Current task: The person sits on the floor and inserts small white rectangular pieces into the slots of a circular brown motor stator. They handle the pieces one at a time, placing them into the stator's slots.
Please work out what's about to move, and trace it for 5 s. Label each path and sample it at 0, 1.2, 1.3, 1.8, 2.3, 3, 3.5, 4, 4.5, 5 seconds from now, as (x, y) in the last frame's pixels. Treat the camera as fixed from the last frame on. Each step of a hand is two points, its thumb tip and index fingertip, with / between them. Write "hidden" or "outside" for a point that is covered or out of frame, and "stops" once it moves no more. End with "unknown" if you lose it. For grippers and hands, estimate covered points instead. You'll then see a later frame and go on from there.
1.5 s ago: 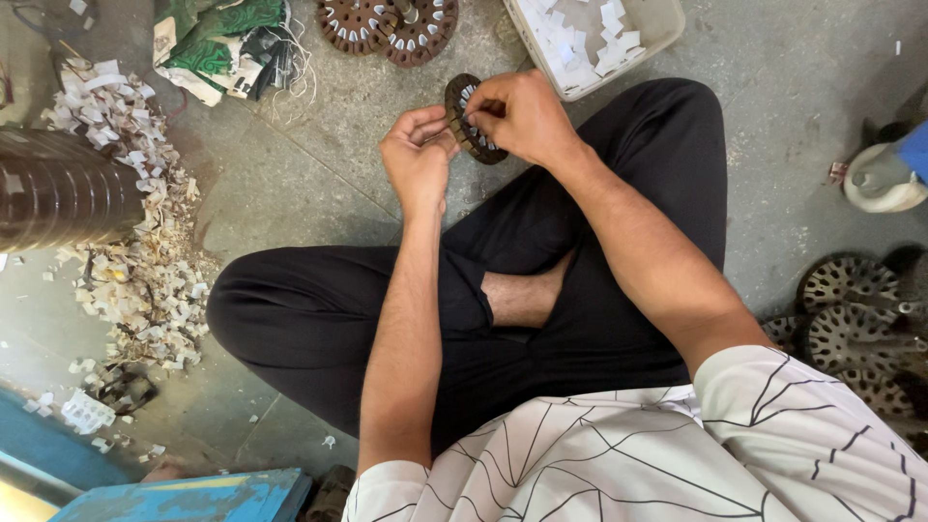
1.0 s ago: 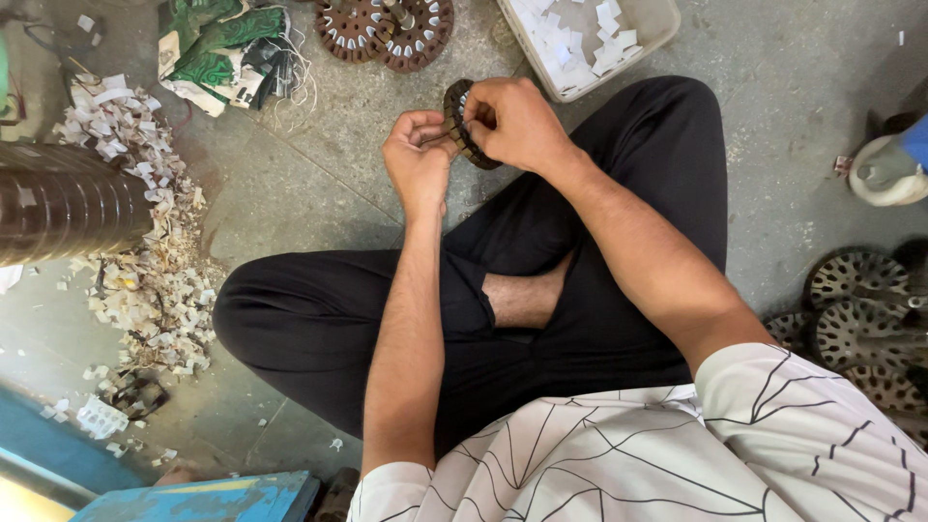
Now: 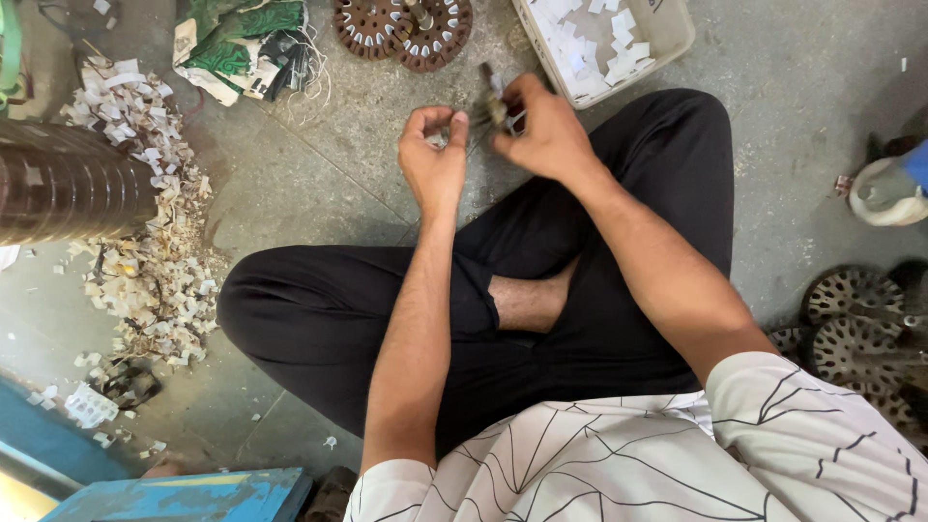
brown stator with white inserts: (499, 104) outside outside outside stops
bare brown stator with shaft: hidden hidden hidden (889, 441) (889, 441) outside outside (687, 176) (619, 155) (599, 126)
left hand: (460, 118)/(448, 114) (499, 142)/(481, 116) (497, 142)/(480, 115) (448, 113)/(501, 96) (455, 94)/(511, 87) (490, 100)/(523, 89) (611, 163)/(620, 134) (612, 105)/(728, 91) (590, 72)/(674, 43) (542, 91)/(611, 78)
right hand: (498, 137)/(511, 91) outside outside (500, 83)/(493, 44) (927, 296)/outside (915, 450)/(925, 431) outside (914, 222)/(876, 175) (735, 175)/(751, 96) (534, 22)/outside

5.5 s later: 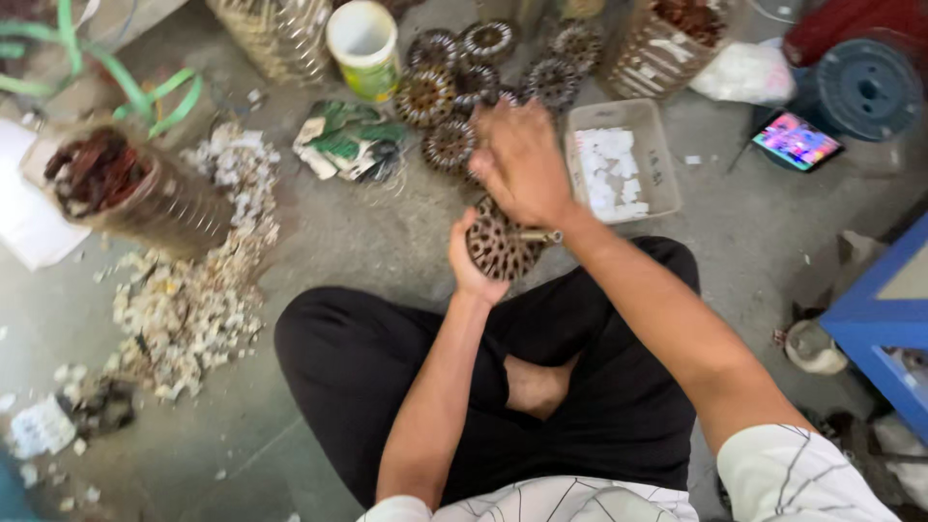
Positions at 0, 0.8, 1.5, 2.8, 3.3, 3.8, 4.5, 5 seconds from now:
bare brown stator with shaft: (503, 238) (494, 214) (468, 238) (497, 226) (493, 228) (497, 226) stops
left hand: (468, 210)/(507, 188) (477, 214)/(465, 181) (457, 219)/(481, 198) (482, 236)/(505, 262) (492, 225)/(475, 222) (495, 232)/(473, 220) (490, 224)/(476, 220) (487, 222)/(475, 219)
right hand: (503, 138)/(494, 121) (502, 204)/(513, 202) (474, 135)/(465, 125) (509, 219)/(506, 216) (598, 196)/(604, 164) (583, 210)/(578, 186) (589, 177)/(592, 166) (617, 147)/(608, 159)

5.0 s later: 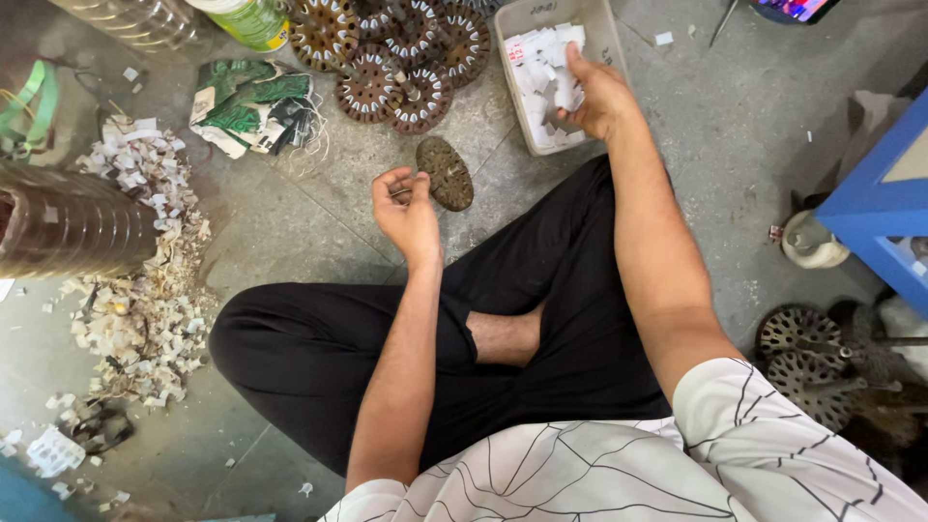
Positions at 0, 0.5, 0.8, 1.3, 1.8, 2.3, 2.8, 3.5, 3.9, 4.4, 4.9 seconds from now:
handful of small white pieces: (568, 96) (570, 94) (572, 94) (514, 154) (480, 177) hidden hidden hidden hidden hidden hidden
small white rectangular piece: hidden hidden hidden hidden (471, 157) (460, 164) (456, 152) (453, 152) (454, 153) (456, 165) (453, 153)
left hand: (422, 174)/(408, 172) (427, 172)/(414, 168) (442, 169)/(431, 167) (489, 170)/(475, 141) (459, 155)/(459, 152) (453, 157)/(450, 149) (454, 154)/(452, 152) (453, 157)/(456, 157) (451, 152)/(448, 149) (452, 169)/(451, 167) (438, 159)/(435, 151)
right hand: (574, 49)/(565, 66) (581, 38)/(571, 71) (594, 38)/(580, 78) (540, 88)/(505, 140) (485, 123)/(470, 159) (464, 164)/(464, 155) (465, 152)/(467, 146) (462, 152)/(463, 146) (461, 154)/(464, 145) (460, 168)/(466, 165) (458, 161)/(457, 146)

